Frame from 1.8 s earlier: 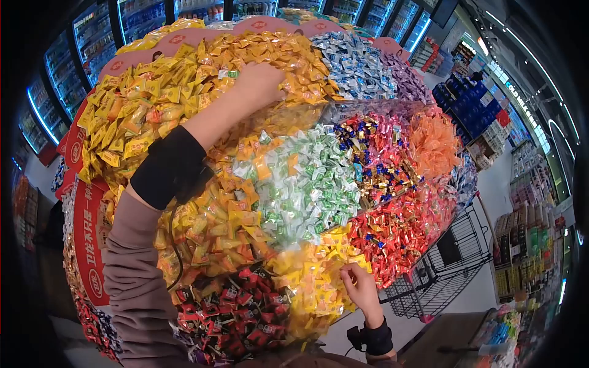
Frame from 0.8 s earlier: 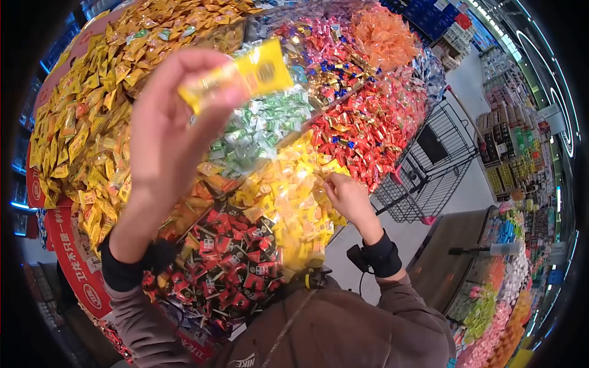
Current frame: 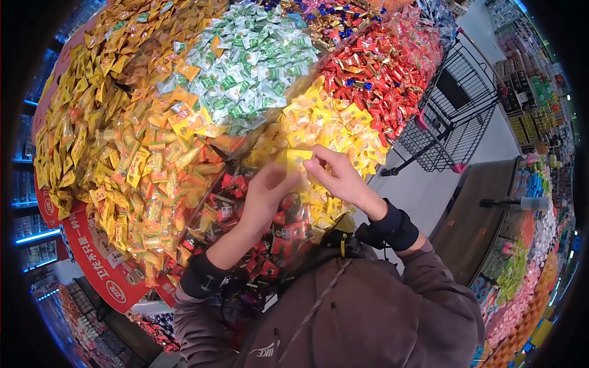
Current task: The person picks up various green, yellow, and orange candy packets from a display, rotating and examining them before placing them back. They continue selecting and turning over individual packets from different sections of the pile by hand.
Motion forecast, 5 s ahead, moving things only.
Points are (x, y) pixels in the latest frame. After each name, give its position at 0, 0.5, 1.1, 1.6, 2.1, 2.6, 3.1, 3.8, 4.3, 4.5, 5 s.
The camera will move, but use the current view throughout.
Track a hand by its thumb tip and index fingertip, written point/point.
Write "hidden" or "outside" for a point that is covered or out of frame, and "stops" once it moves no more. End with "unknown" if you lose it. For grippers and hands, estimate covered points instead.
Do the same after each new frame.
yellow candy packet: (297, 166) (300, 164) (297, 161) (297, 162) (297, 161) (296, 160) (296, 160) (299, 158) (328, 126) (318, 139) hidden
right hand: (307, 166)/(308, 162) (306, 160)/(311, 164) (303, 156)/(309, 160) (303, 154)/(309, 161) (303, 153)/(308, 161) (303, 152)/(310, 161) (303, 153)/(307, 157) (303, 153)/(302, 142) (342, 128)/(347, 123) (330, 143)/(334, 139) (331, 145)/(328, 136)

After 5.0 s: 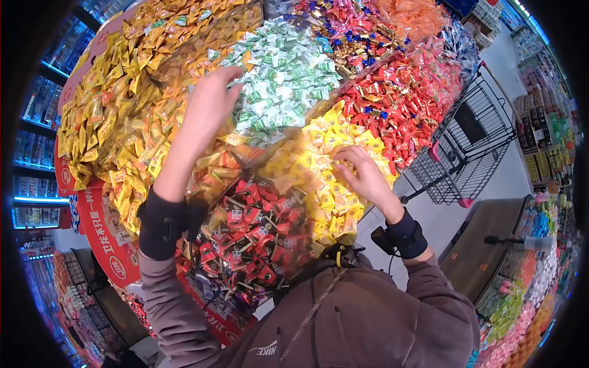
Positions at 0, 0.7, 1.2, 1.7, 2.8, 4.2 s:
small orange candy packet: (247, 61) (241, 46) (320, 166) (321, 179) (318, 173) (316, 178)
left hand: (242, 86)/(240, 72) (236, 50)/(233, 47) (304, 167)/(302, 167) (318, 190)/(314, 183) (304, 171)/(306, 175) (304, 171)/(303, 175)
right hand: (340, 168)/(339, 159) (344, 156)/(341, 149) (336, 169)/(331, 167) (326, 182)/(331, 179) (328, 176)/(332, 182) (330, 172)/(328, 190)

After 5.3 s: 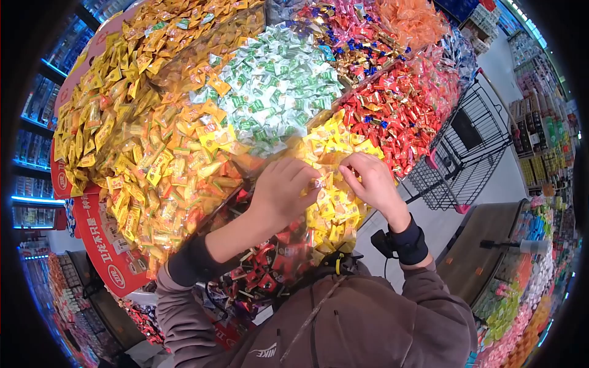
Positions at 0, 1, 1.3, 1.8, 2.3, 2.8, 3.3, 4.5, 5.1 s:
green and white candy packet: (182, 19) (182, 19) (182, 19) (182, 19) (182, 19) (182, 19) hidden (339, 191) (319, 205)
left hand: (314, 188)/(315, 177) (191, 7)/outside outside (194, 3)/outside (156, 4)/(153, 2) (183, 32)/(179, 20) (177, 22)/(177, 11) (343, 203)/(345, 191) (319, 215)/(322, 203)
right hand: (344, 170)/(349, 168) (335, 172)/(337, 170) (334, 171)/(334, 167) (332, 173)/(329, 162) (338, 177)/(335, 168) (335, 177)/(331, 170) (343, 189)/(344, 186) (357, 204)/(357, 197) (330, 217)/(331, 209)

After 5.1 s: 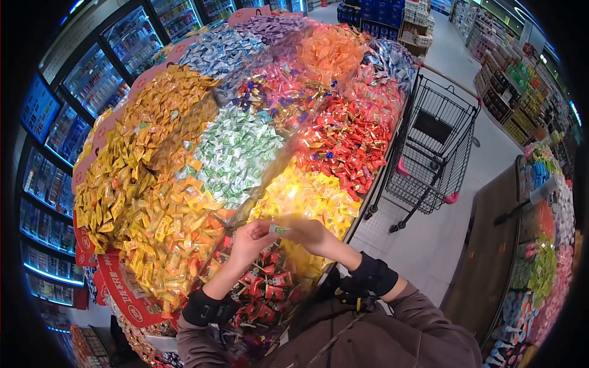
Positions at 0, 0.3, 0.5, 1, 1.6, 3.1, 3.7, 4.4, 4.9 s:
green and white candy packet: (279, 230) (271, 228) (271, 229) (272, 239) (277, 241) (234, 146) (229, 145) hidden hidden
green and white candy packet: (175, 113) (175, 113) (175, 113) (175, 113) (175, 113) (175, 113) (175, 113) (178, 119) (180, 124)
left hand: (276, 235)/(276, 226) (267, 231)/(269, 226) (264, 231)/(267, 228) (259, 233)/(265, 234) (276, 254)/(270, 255) (228, 152)/(226, 145) (224, 150)/(221, 141) (174, 116)/(173, 111) (174, 130)/(170, 131)
right hand: (285, 234)/(286, 230) (279, 239)/(277, 239) (275, 241)/(276, 242) (272, 249)/(274, 245) (282, 231)/(283, 237) (286, 222)/(280, 223) (284, 220)/(277, 224) (296, 219)/(290, 222) (289, 221)/(283, 227)

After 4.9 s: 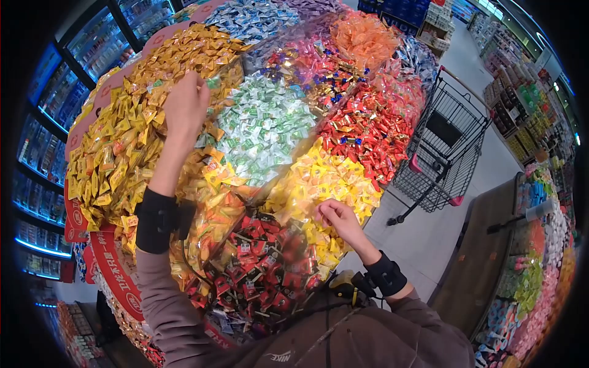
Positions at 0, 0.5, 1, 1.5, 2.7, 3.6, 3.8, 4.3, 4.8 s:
green and white candy packet: (213, 83) (312, 218) (301, 219) (304, 222) (307, 229) (307, 230) (307, 230) (307, 229) (302, 215)
left hand: (206, 88)/(201, 89) (295, 227)/(296, 226) (276, 220)/(282, 217) (297, 236)/(289, 235) (304, 243)/(305, 246) (306, 245)/(305, 249) (306, 244)/(305, 249) (305, 243)/(305, 249) (305, 228)/(297, 212)
right hand: (324, 206)/(316, 212) (317, 213)/(308, 219) (305, 231)/(299, 218) (312, 220)/(312, 221) (315, 219)/(314, 230) (314, 221)/(316, 231) unknown

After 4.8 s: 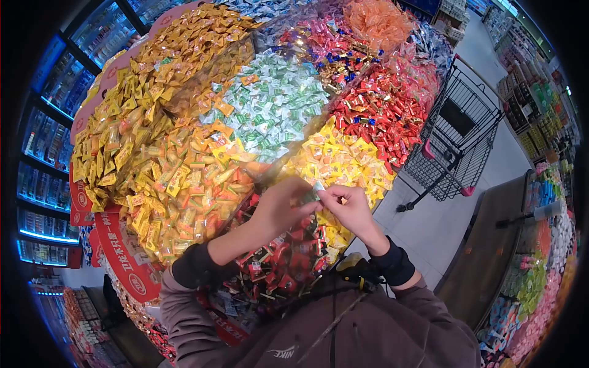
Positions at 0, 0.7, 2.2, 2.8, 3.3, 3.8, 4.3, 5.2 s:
green and white candy packet: (313, 193) (250, 71) hidden hidden hidden hidden hidden hidden
green and white candy packet: (164, 57) (164, 57) (163, 59) (159, 24) (322, 187) (317, 197) (317, 203) (314, 208)
left hand: (316, 206)/(308, 189) (250, 78)/(246, 70) (163, 61)/(158, 60) (166, 37)/(159, 31) (312, 194)/(318, 180) (310, 190)/(308, 188) (310, 188)/(308, 192) (309, 190)/(306, 197)
right hand: (322, 194)/(319, 202) (330, 187)/(325, 189) (322, 182)/(319, 188) (327, 187)/(322, 194) (329, 197)/(324, 195) (321, 209)/(322, 213) (317, 211)/(320, 217) (316, 216)/(318, 222)

